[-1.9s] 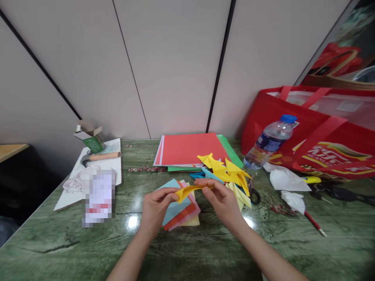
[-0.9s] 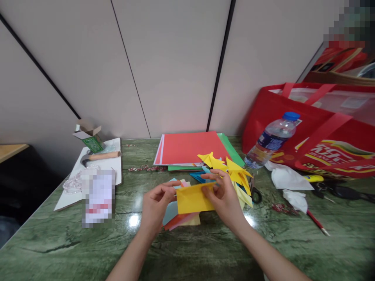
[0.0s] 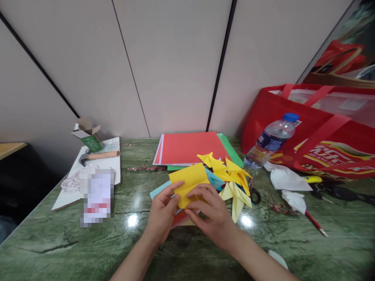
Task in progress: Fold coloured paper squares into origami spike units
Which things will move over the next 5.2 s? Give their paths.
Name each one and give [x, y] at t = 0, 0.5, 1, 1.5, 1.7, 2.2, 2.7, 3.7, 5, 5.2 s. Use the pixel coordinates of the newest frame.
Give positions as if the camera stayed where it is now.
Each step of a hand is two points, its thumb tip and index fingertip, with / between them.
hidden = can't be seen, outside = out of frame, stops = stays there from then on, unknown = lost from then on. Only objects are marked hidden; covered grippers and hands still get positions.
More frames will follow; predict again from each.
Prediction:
yellow paper square: [190, 182] [194, 184] [195, 189] [195, 191] [195, 191] [195, 191] [194, 192] [193, 192] [192, 187] [194, 189]
left hand: [184, 195]/[184, 182] [188, 199]/[188, 186] [186, 197]/[187, 185] [190, 198]/[189, 192] [189, 198]/[189, 191] [190, 199]/[189, 194] [191, 200]/[189, 194] [191, 203]/[195, 199] [192, 200]/[195, 197] [193, 200]/[195, 196]
right hand: [190, 208]/[187, 211] [196, 196]/[197, 197] [193, 199]/[200, 195] [195, 197]/[201, 198] [195, 199]/[197, 199] [195, 198]/[199, 197] [196, 198]/[199, 197] [195, 200]/[199, 199] [194, 201]/[207, 176] [194, 200]/[210, 174]

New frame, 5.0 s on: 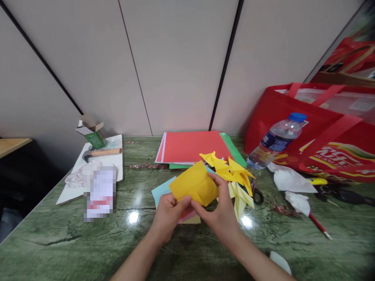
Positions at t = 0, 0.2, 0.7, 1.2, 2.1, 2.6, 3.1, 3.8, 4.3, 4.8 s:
yellow paper square: [195, 186] [196, 187] [188, 178] [188, 178] [188, 211] [190, 211] [188, 214] [189, 220] stops
left hand: [195, 198]/[197, 195] [195, 198]/[197, 194] [189, 191]/[189, 186] [187, 191]/[188, 186] [183, 192]/[184, 197] [189, 198]/[191, 202] [189, 197]/[189, 200] [191, 202]/[188, 204] [192, 205]/[188, 205] [191, 207]/[187, 210]
right hand: [196, 199]/[209, 175] [196, 199]/[213, 172] [199, 196]/[207, 173] [199, 196]/[207, 173] [196, 198]/[194, 188] [201, 191]/[201, 189] [197, 201]/[190, 192] [192, 204]/[193, 200] [192, 202]/[195, 202] [192, 205]/[196, 202]

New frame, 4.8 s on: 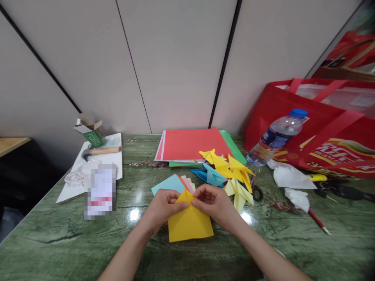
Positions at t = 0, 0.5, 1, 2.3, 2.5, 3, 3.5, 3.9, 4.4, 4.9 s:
yellow paper square: [189, 219] [190, 219] [192, 223] [193, 221] [193, 224] [188, 224] [178, 211] [188, 205] [190, 216] [191, 215]
left hand: [191, 204]/[187, 207] [193, 205]/[187, 206] [195, 212]/[191, 214] [199, 212]/[194, 207] [191, 194]/[190, 203] [187, 193]/[183, 201] [174, 182]/[169, 189] [182, 186]/[183, 196] [191, 196]/[187, 207] [192, 199]/[187, 209]
right hand: [192, 202]/[195, 199] [191, 204]/[195, 199] [191, 199]/[192, 201] [192, 198]/[196, 204] [192, 201]/[196, 206] [196, 204]/[197, 208] [197, 186]/[195, 191] [194, 191]/[197, 195] [193, 200]/[189, 198] [192, 201]/[188, 194]

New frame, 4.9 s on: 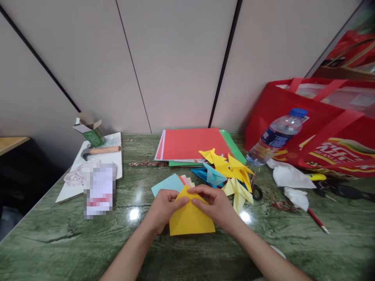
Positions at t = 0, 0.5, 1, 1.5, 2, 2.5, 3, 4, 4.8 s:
yellow paper square: [190, 214] [190, 213] [190, 213] [196, 216] [190, 204] [190, 199] [197, 184] [194, 183] [197, 177]
left hand: [192, 199]/[187, 208] [191, 197]/[188, 207] [193, 199]/[186, 209] [195, 207]/[182, 219] [192, 194]/[187, 203] [186, 194]/[184, 185] [188, 199]/[195, 195] [183, 195]/[191, 191] [189, 196]/[183, 174]
right hand: [192, 200]/[187, 193] [192, 201]/[188, 195] [191, 198]/[193, 190] [192, 199]/[198, 208] [193, 194]/[195, 191] [198, 194]/[199, 195] [206, 196]/[201, 199] [197, 200]/[197, 191] [199, 192]/[201, 195]

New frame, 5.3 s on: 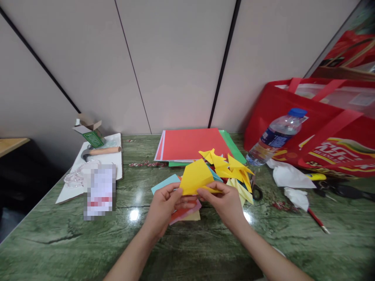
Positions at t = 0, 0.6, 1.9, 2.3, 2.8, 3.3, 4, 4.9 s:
left hand: [187, 188]/[192, 187] [190, 193]/[192, 190] [187, 188]/[190, 188] [187, 189]/[190, 187] [185, 189]/[184, 174] [191, 195]/[191, 189] [190, 194]/[190, 187] [187, 190]/[180, 173]

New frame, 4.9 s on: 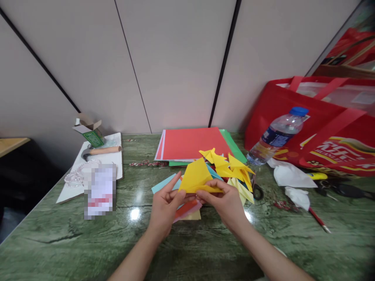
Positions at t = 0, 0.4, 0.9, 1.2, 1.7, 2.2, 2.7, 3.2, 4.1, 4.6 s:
yellow paper square: [197, 178] [197, 178] [196, 179] [196, 178] [195, 178] [194, 178] [192, 175] [198, 179] [195, 178] [188, 176]
left hand: [187, 190]/[180, 172] [186, 190]/[189, 183] [194, 195]/[193, 190] [192, 193]/[191, 190] [190, 192]/[189, 190] [191, 193]/[189, 191] [187, 189]/[186, 188] [193, 194]/[192, 194] [190, 192]/[188, 192] [182, 188]/[182, 188]
right hand: [198, 191]/[205, 190] [199, 190]/[206, 192] [198, 191]/[209, 189] [197, 190]/[206, 175] [199, 188]/[200, 185] [200, 186]/[201, 185] [195, 194]/[197, 183] [195, 193]/[195, 193] [198, 189]/[199, 189] [204, 182]/[199, 175]

